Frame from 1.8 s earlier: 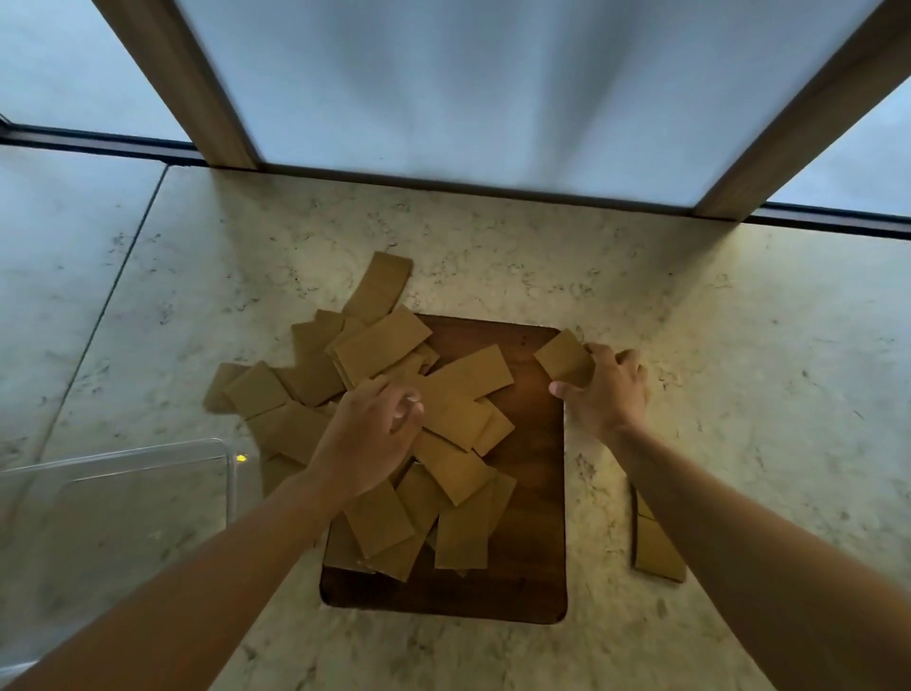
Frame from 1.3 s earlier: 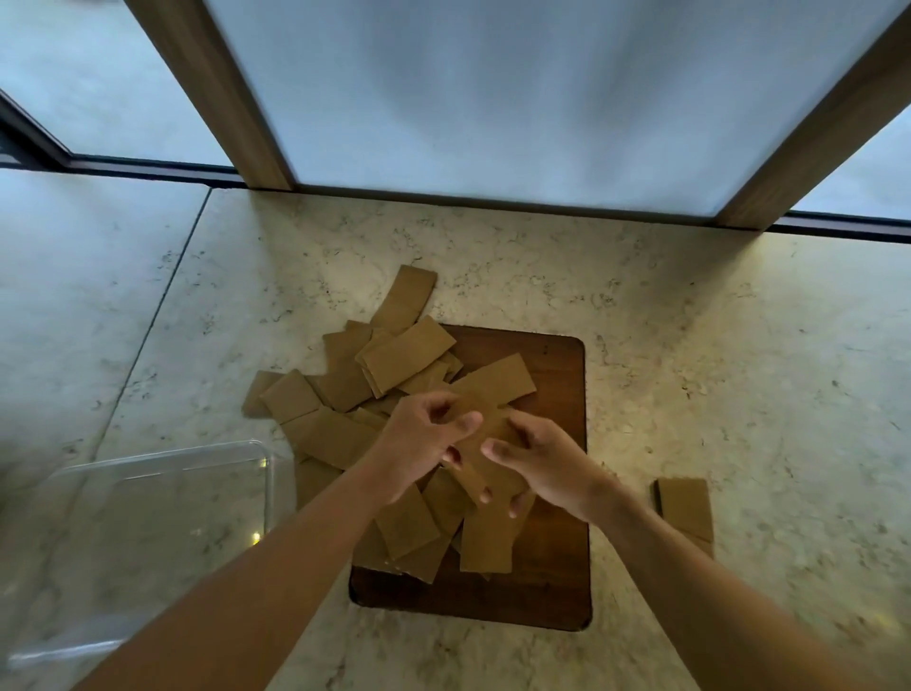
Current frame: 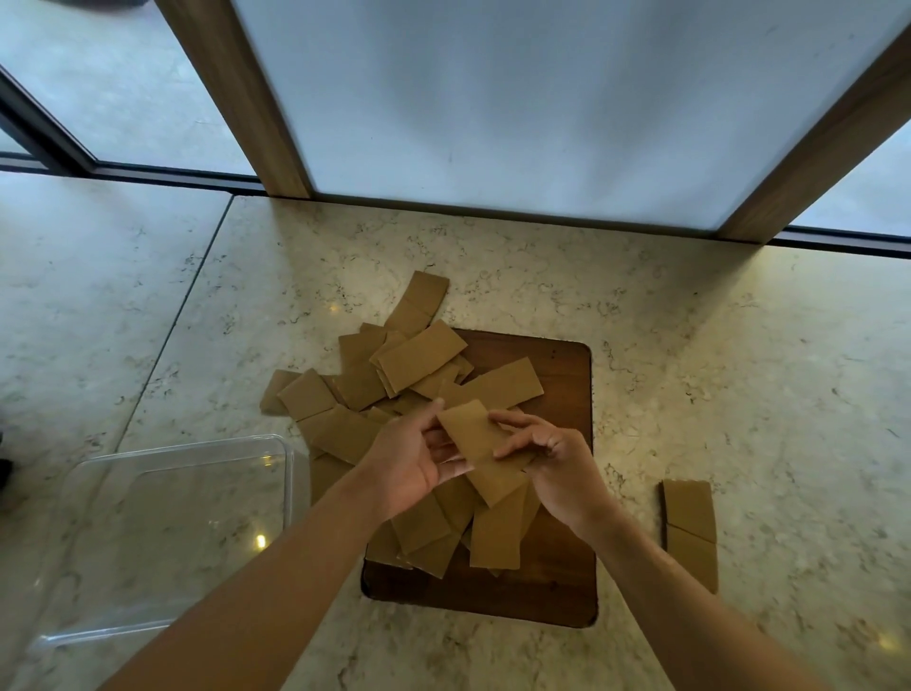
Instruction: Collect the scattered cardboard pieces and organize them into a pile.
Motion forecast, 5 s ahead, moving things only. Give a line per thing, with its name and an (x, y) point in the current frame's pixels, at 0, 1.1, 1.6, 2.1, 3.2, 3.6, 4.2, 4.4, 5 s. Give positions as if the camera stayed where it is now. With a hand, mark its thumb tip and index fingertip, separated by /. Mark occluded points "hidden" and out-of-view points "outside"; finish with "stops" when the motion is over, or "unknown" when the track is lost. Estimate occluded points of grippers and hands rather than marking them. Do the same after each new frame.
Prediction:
thick stack of cardboard sleeves: (481, 450) (436, 435) (422, 417) (357, 404) (377, 433) (426, 484) (399, 477) (404, 496) (393, 473)
brown cardboard sleeve: (501, 386) (527, 380) (451, 414) hidden hidden hidden hidden hidden hidden
brown cardboard sleeve: (423, 355) (423, 355) (423, 355) (450, 357) (410, 391) (433, 486) hidden hidden hidden
brown cardboard sleeve: hidden hidden hidden hidden hidden hidden (523, 397) (473, 467) hidden
left hand: (449, 414)/(466, 419) (447, 421)/(473, 416) (431, 390)/(440, 404) (355, 351)/(361, 343) (352, 362)/(411, 412) (426, 499)/(453, 471) (414, 419)/(423, 414) (427, 400)/(469, 456) (409, 467)/(394, 402)
right hand: (507, 460)/(490, 455) (516, 398)/(501, 358) (452, 392)/(443, 426) (463, 326)/(461, 294) (422, 386)/(412, 378) (440, 441)/(439, 403) (523, 395)/(529, 414) (480, 469)/(487, 471) (502, 433)/(526, 403)

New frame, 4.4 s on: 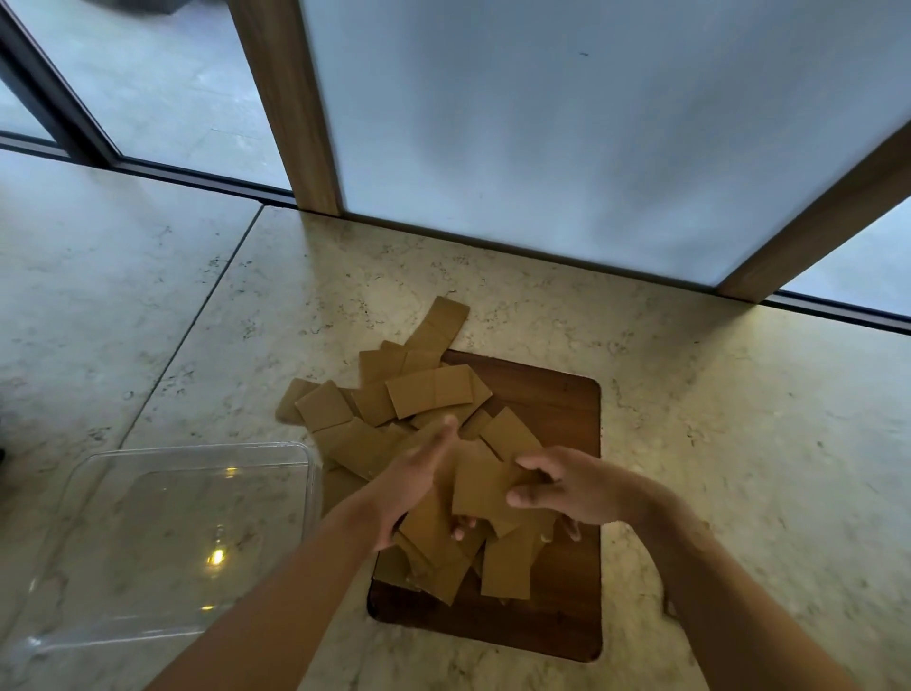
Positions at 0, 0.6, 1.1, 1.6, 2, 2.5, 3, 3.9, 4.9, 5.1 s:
thick stack of cardboard sleeves: (430, 513) (413, 490) (448, 500) (452, 575) (411, 608) (448, 563) (417, 559) (376, 597) (390, 562) (397, 566)
brown cardboard sleeve: hidden hidden hidden (557, 554) (557, 562) (472, 545) hidden hidden hidden hidden
brown cardboard sleeve: hidden hidden hidden hidden hidden hidden hidden (512, 525) (450, 531) (403, 559)
left hand: (460, 420)/(493, 478) (429, 486)/(419, 419) (457, 477)/(449, 447) (466, 561)/(453, 518) (438, 570)/(433, 540) (463, 536)/(450, 502) (436, 508)/(423, 470) (404, 550)/(398, 523) (418, 522)/(400, 485) (410, 542)/(400, 492)
right hand: (505, 491)/(511, 494) (514, 460)/(538, 432) (504, 469)/(496, 479) (490, 544)/(472, 583) (552, 547)/(591, 530) (465, 567)/(480, 558) (486, 545)/(558, 506) (524, 522)/(552, 514) (467, 518)/(453, 535) (427, 533)/(427, 562)

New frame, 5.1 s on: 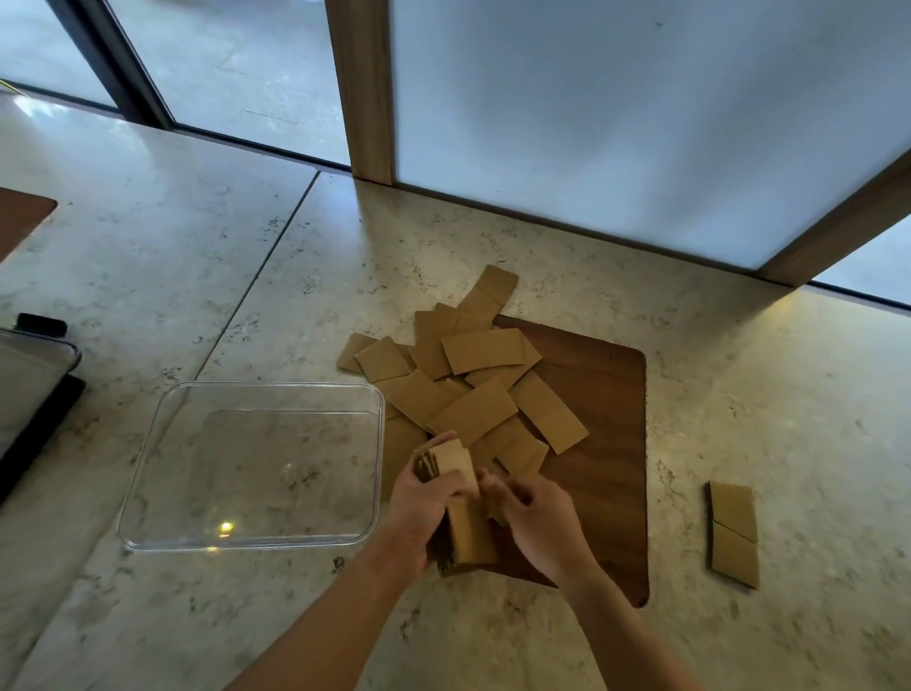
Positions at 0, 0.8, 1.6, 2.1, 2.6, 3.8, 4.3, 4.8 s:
thick stack of cardboard sleeves: (458, 504) (458, 497) (470, 494) (476, 497) (440, 514) (480, 498) stops
brown cardboard sleeve: (473, 413) (526, 447) hidden hidden hidden hidden hidden hidden
brown cardboard sleeve: (549, 412) (549, 412) (548, 409) (526, 449) hidden hidden hidden hidden
brown cardboard sleeve: hidden (437, 400) (437, 400) (437, 400) (437, 400) (532, 441) (545, 471) hidden
left hand: (473, 482)/(460, 438) (450, 439)/(454, 431) (481, 443)/(465, 423) (483, 470)/(467, 435) (453, 453)/(425, 448) (485, 438)/(467, 440) (500, 444)/(497, 441) (494, 450)/(491, 449)
right hand: (488, 476)/(486, 503) (547, 442)/(543, 428) (545, 417)/(566, 403) (533, 425)/(516, 433) (512, 430)/(502, 436) (543, 446)/(536, 428) (562, 459)/(538, 454) (564, 439)/(555, 432)

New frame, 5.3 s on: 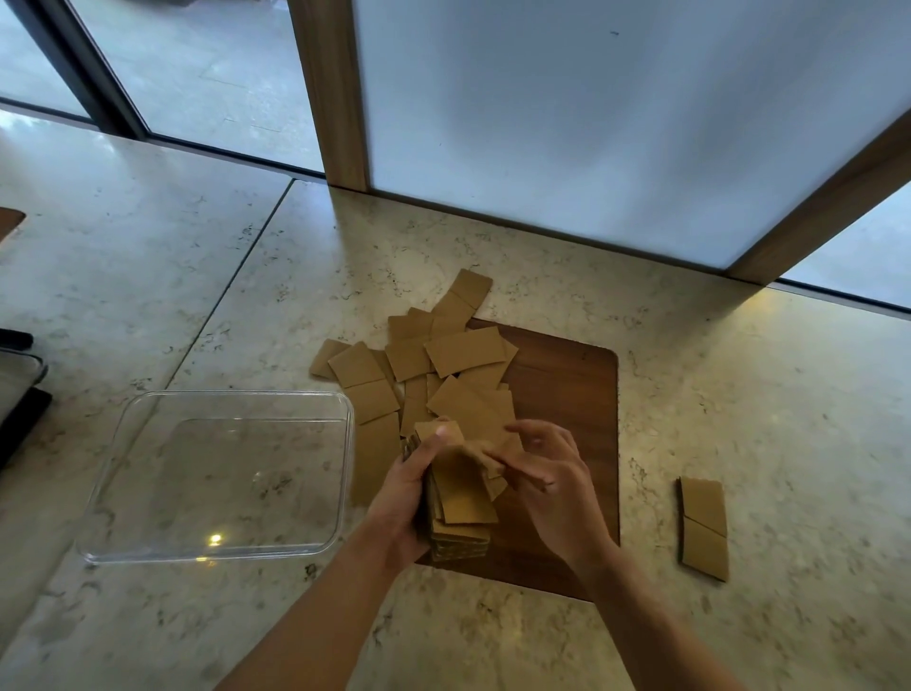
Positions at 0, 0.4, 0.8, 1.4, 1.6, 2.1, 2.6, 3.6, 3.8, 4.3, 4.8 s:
thick stack of cardboard sleeves: (455, 490) (455, 512) (445, 484) (417, 479) (429, 475) (423, 459) (439, 471) (447, 470) (447, 461) (420, 440) (425, 434)
brown cardboard sleeve: (465, 350) (465, 350) (465, 350) (465, 350) (465, 350) (486, 357) (451, 458) hidden hidden hidden hidden
brown cardboard sleeve: hidden hidden hidden (492, 473) (492, 473) (492, 473) (492, 473) (533, 420) (479, 424) hidden hidden
brown cardboard sleeve: hidden hidden hidden hidden hidden (461, 331) (461, 331) (461, 331) (461, 331) (464, 333) (511, 349)
left hand: (449, 434)/(461, 436) (471, 486)/(474, 444) (469, 442)/(439, 421) (438, 425)/(407, 402) (440, 437)/(410, 418) (431, 424)/(402, 396) (451, 448)/(435, 410) (457, 440)/(433, 404) (463, 433)/(434, 398) (436, 410)/(407, 379) (432, 408)/(405, 375)
right hand: (501, 467)/(487, 445) (492, 499)/(468, 457) (472, 450)/(461, 469) (484, 388)/(472, 408) (465, 405)/(445, 433) (491, 348)/(500, 335) (505, 421)/(497, 453) (542, 427)/(587, 397) (491, 437)/(500, 419) (474, 333)/(489, 335) (526, 335)/(532, 338)

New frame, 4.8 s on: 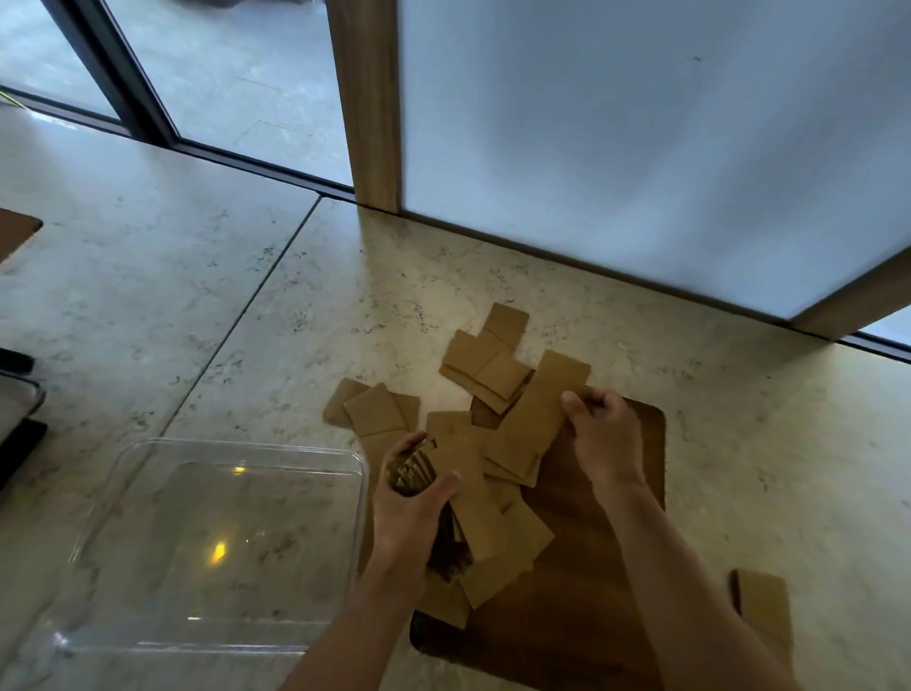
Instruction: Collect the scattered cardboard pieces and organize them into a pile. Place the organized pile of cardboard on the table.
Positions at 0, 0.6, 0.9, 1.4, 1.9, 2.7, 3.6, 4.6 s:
thick stack of cardboard sleeves: (448, 506) (543, 554) (601, 540) (600, 545) (609, 553) (851, 654) (783, 636) (793, 636)
brown cardboard sleeve: (547, 400) (558, 557) hidden hidden hidden hidden hidden hidden
left hand: (458, 474)/(430, 434) (582, 553)/(547, 483) (626, 543)/(582, 469) (572, 498)/(594, 489) (583, 510)/(601, 502) (688, 552)/(651, 502) (791, 622)/(787, 610) (802, 579)/(745, 526)
right hand: (567, 392)/(574, 393) (544, 574)/(526, 535) (597, 588)/(620, 501) (680, 529)/(682, 517) (673, 539)/(636, 513) (894, 680)/(850, 643) (831, 663)/(801, 624) (893, 626)/(868, 609)

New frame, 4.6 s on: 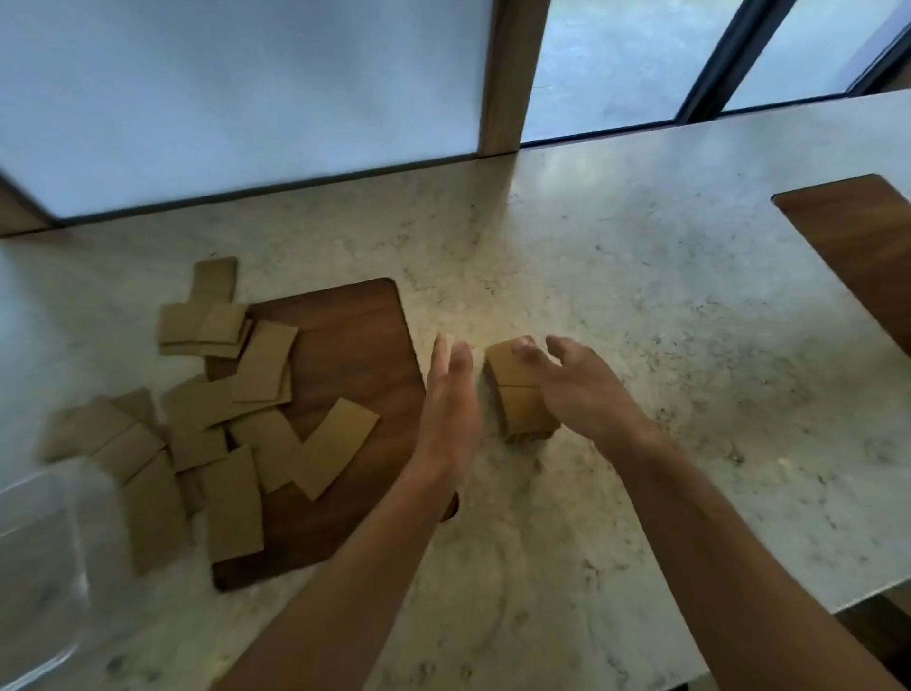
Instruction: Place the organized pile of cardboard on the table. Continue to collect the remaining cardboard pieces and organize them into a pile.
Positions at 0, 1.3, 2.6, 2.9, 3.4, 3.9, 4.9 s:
thin stack of cardboard sleeves: hidden (220, 439) (228, 445) (203, 510) (212, 535) (207, 548) (179, 615)
brown cardboard sleeve: (265, 360) (267, 360) (237, 441) hidden hidden hidden hidden
brown cardboard sleeve: (333, 447) (240, 441) hidden hidden hidden hidden hidden
brown cardboard sleeve: hidden hidden hidden (262, 447) (310, 440) (240, 515) hidden
brown cardboard sleeve: hidden hidden hidden hidden (224, 491) (231, 491) (245, 493)
left hand: (454, 339)/(437, 327) (219, 428)/(219, 413) (223, 411)/(192, 397) (191, 483)/(179, 475) (165, 514)/(225, 502) (231, 526)/(221, 509) (173, 545)/(172, 542)
right hand: (515, 332)/(540, 334) (249, 382)/(255, 307) (254, 422)/(245, 449) (275, 475)/(250, 405) (306, 426)/(316, 396) (228, 532)/(239, 464) (258, 486)/(268, 443)

